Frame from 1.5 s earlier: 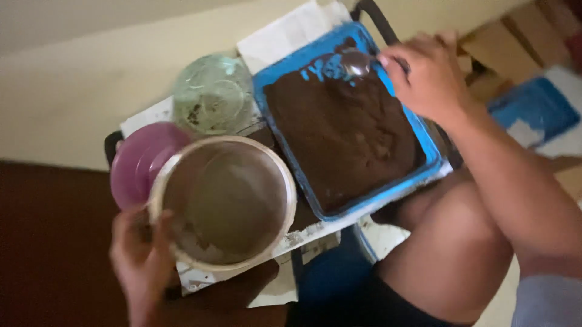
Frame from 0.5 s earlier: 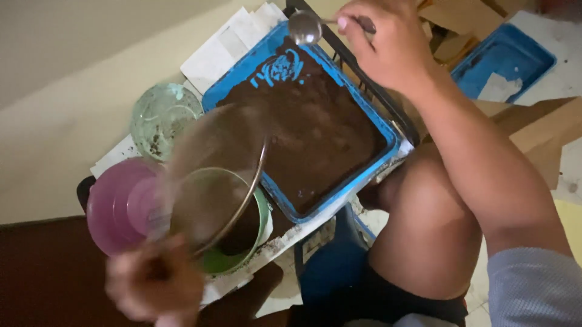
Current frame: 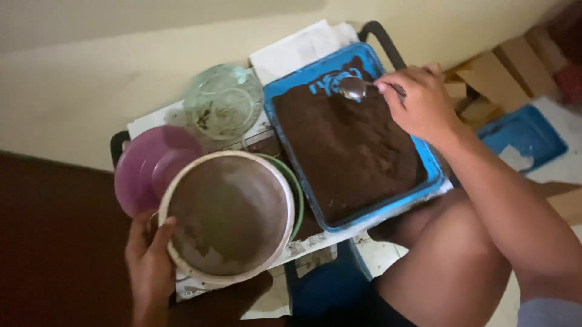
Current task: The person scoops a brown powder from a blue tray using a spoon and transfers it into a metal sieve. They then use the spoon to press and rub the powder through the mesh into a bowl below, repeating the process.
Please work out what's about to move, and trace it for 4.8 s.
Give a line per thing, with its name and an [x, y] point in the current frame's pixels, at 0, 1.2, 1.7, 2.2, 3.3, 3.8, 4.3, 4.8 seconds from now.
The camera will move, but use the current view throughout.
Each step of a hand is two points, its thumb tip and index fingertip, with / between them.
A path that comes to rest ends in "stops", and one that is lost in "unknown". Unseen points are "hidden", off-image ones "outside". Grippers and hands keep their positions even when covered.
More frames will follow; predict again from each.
metal mesh sieve: [227, 216] [248, 205] [248, 203] [251, 202] [251, 206] [253, 208] [254, 207] [253, 199]
metal spoon: [369, 87] [332, 82] [332, 87] [344, 91] [330, 85] [314, 85] [319, 87] [293, 129]
left hand: [168, 225]/[162, 211] [188, 214]/[179, 200] [187, 212]/[184, 198] [189, 210]/[188, 199] [196, 212]/[192, 202] [186, 205]/[191, 200] [187, 203]/[192, 199] [194, 200]/[197, 194]
right hand: [384, 84]/[381, 85] [343, 86]/[339, 84] [348, 87]/[342, 87] [359, 83]/[356, 85] [352, 88]/[343, 87] [325, 88]/[323, 89] [336, 83]/[329, 84] [329, 137]/[316, 139]

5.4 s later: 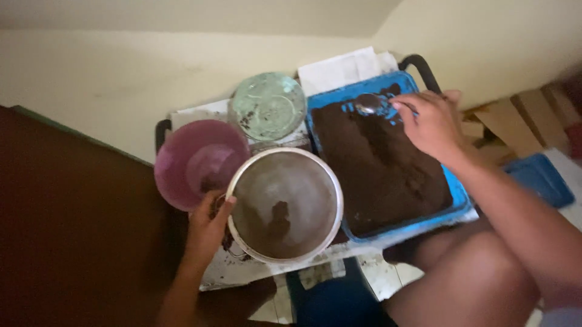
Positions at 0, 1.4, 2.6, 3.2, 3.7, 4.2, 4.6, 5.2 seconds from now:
metal spoon: [386, 104] [384, 112] [365, 123] [380, 117] [361, 131] [379, 116] [380, 120] [380, 114]
left hand: [232, 202]/[232, 196] [234, 201]/[233, 195] [236, 206]/[233, 196] [215, 199]/[226, 196] [225, 200]/[225, 197] [232, 202]/[225, 194] [236, 201]/[222, 187] [230, 185]/[227, 188]
right hand: [398, 107]/[393, 105] [403, 114]/[398, 115] [394, 131]/[387, 134] [393, 114]/[390, 116] [391, 142]/[383, 142] [387, 118]/[383, 117] [399, 124]/[395, 123] [395, 115]/[389, 116]

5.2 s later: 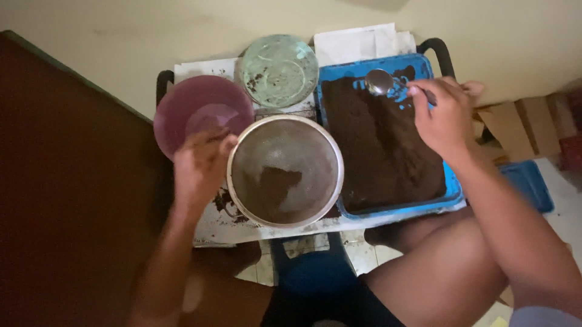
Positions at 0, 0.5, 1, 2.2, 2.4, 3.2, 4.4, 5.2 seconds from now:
metal spoon: [398, 86] [397, 86] [380, 83] [389, 75] [384, 78] [389, 77] [382, 92] [383, 90]
left hand: [233, 143]/[229, 147] [236, 152]/[232, 136] [232, 166]/[225, 150] [230, 167]/[227, 154] [230, 166]/[227, 154] [233, 161]/[232, 151] [230, 166]/[229, 152] [230, 167]/[229, 152]
right hand: [414, 90]/[407, 89] [415, 90]/[410, 88] [403, 91]/[396, 91] [408, 82]/[402, 79] [401, 87]/[395, 85] [409, 83]/[400, 82] [397, 94]/[391, 95] [402, 99]/[395, 99]

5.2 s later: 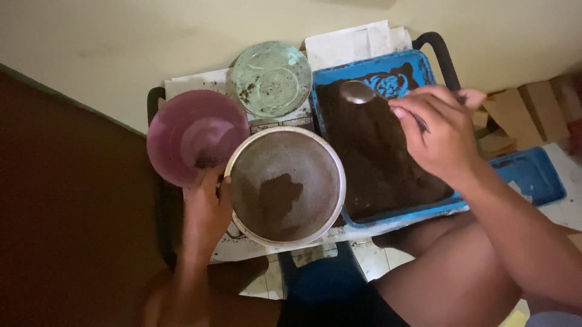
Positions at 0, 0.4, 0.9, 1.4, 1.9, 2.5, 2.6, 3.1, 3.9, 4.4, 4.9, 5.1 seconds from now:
metal mesh sieve: [285, 186] [284, 187] [286, 183] [284, 186] [287, 183] [285, 183] [285, 184] [280, 180] [279, 183] [280, 172] stops
metal spoon: [379, 98] [381, 108] [374, 106] [384, 110] [374, 107] [380, 99] [384, 98] [382, 98] [374, 123] [394, 112] [379, 125] [396, 113]
left hand: [227, 184]/[226, 169] [225, 181]/[226, 172] [229, 181]/[228, 167] [225, 182]/[225, 168] [228, 181]/[227, 166] [227, 179]/[226, 166] [228, 179]/[225, 168] [231, 177]/[222, 162] [239, 176]/[225, 167] [245, 174]/[222, 160] [243, 183]/[217, 167] [242, 190]/[214, 172]
right hand: [399, 107]/[392, 108] [394, 108]/[393, 109] [400, 123]/[391, 122] [398, 109]/[392, 112] [402, 125]/[394, 123] [396, 102]/[392, 102] [404, 100]/[396, 101] [400, 103]/[393, 101] [405, 126]/[394, 124] [403, 111]/[400, 109] [399, 124]/[392, 122] [408, 109]/[406, 106]

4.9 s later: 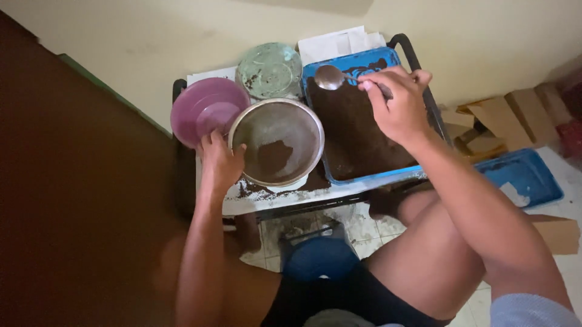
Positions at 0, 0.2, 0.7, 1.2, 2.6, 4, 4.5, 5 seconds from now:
metal spoon: [350, 80] [368, 80] [368, 75] [359, 66] [375, 76] [377, 80] [360, 62] [371, 76]
right hand: [365, 79]/[359, 77] [377, 76]/[376, 74] [377, 71]/[377, 69] [374, 71]/[368, 68] [384, 75]/[380, 78] [389, 77]/[384, 80] [382, 71]/[375, 66] [381, 75]/[378, 74]

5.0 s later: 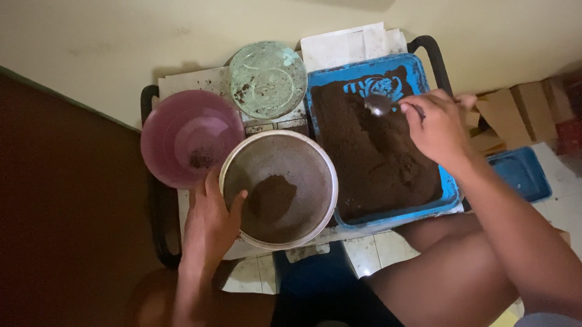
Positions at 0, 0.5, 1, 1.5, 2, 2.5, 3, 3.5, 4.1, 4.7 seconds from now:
metal mesh sieve: [278, 189] [281, 190] [276, 195] [283, 187] [283, 183] [284, 179] [283, 175] [282, 171] [288, 178] [285, 179]
metal spoon: [394, 105] [361, 139] [390, 103] [359, 149] [304, 229] [312, 205] [347, 187] [319, 200] [341, 184] [327, 176]
left hand: [243, 197]/[217, 169] [242, 199]/[218, 173] [230, 205]/[207, 187] [225, 193]/[217, 177] [223, 193]/[217, 179] [223, 195]/[216, 178] [221, 196]/[216, 180] [221, 194]/[216, 180] [226, 194]/[223, 179] [226, 195]/[222, 178]
right hand: [407, 106]/[402, 104] [400, 147]/[390, 148] [416, 109]/[410, 107] [412, 185]/[400, 171] [344, 246]/[330, 241] [354, 236]/[341, 232] [406, 211]/[397, 208] [366, 220]/[356, 216] [375, 191]/[366, 203] [356, 194]/[346, 194]

